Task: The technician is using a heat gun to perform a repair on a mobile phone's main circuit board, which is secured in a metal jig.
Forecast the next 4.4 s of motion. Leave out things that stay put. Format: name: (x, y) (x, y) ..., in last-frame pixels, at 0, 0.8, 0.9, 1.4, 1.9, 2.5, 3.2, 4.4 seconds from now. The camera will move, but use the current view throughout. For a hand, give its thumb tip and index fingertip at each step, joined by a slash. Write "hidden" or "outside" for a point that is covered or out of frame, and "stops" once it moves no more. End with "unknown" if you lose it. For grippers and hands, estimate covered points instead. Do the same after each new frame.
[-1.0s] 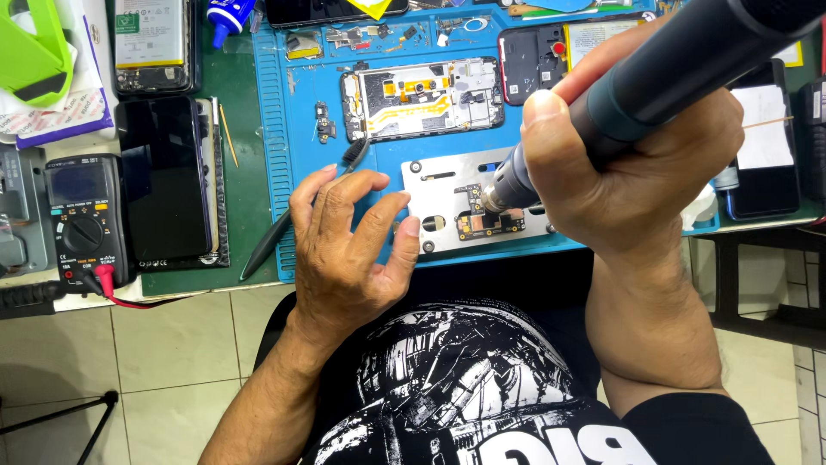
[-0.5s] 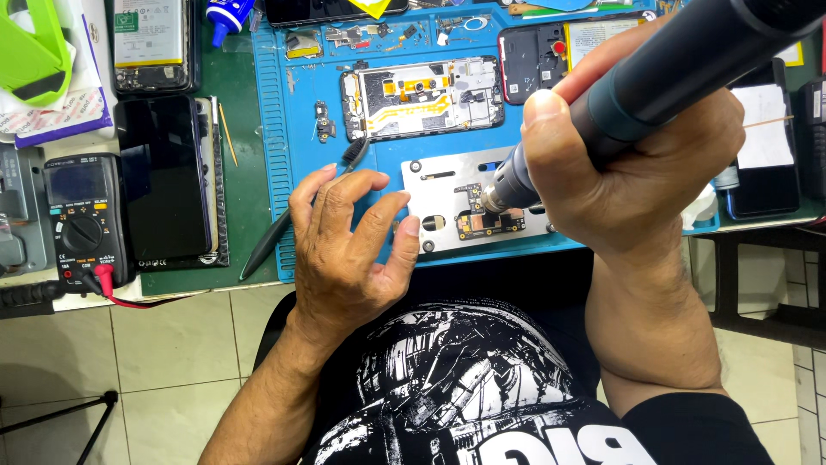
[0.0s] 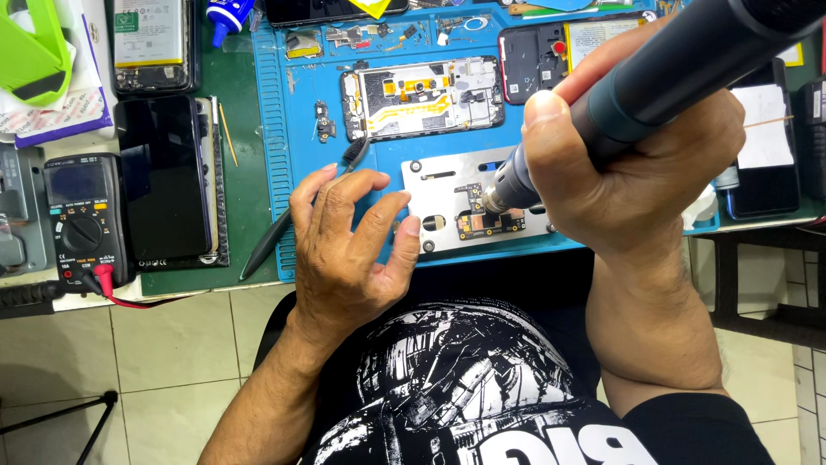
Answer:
dark gray heat gun: (623, 106) (603, 136) (601, 142) (637, 128) (652, 110) (654, 93) (677, 129) (657, 114)
right hand: (543, 88)/(560, 104) (524, 115)/(543, 126) (522, 123)/(543, 141) (564, 103)/(580, 122) (570, 87)/(590, 100) (577, 71)/(599, 83) (597, 102)/(610, 119) (577, 88)/(592, 100)

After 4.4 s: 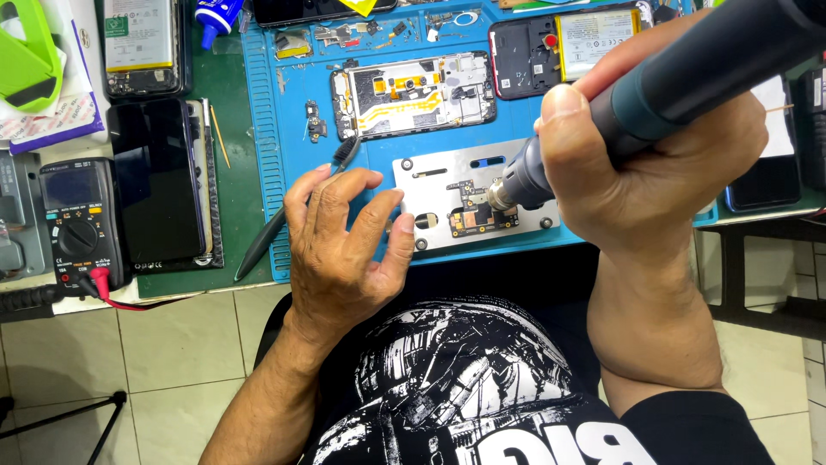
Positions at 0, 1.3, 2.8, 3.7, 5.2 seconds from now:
dark gray heat gun: (643, 106) (662, 78) (666, 67) (691, 96) (702, 96)
right hand: (561, 81)/(578, 93) (579, 60)/(597, 79) (584, 43)/(598, 60) (601, 70)/(620, 95) (608, 61)/(622, 82)

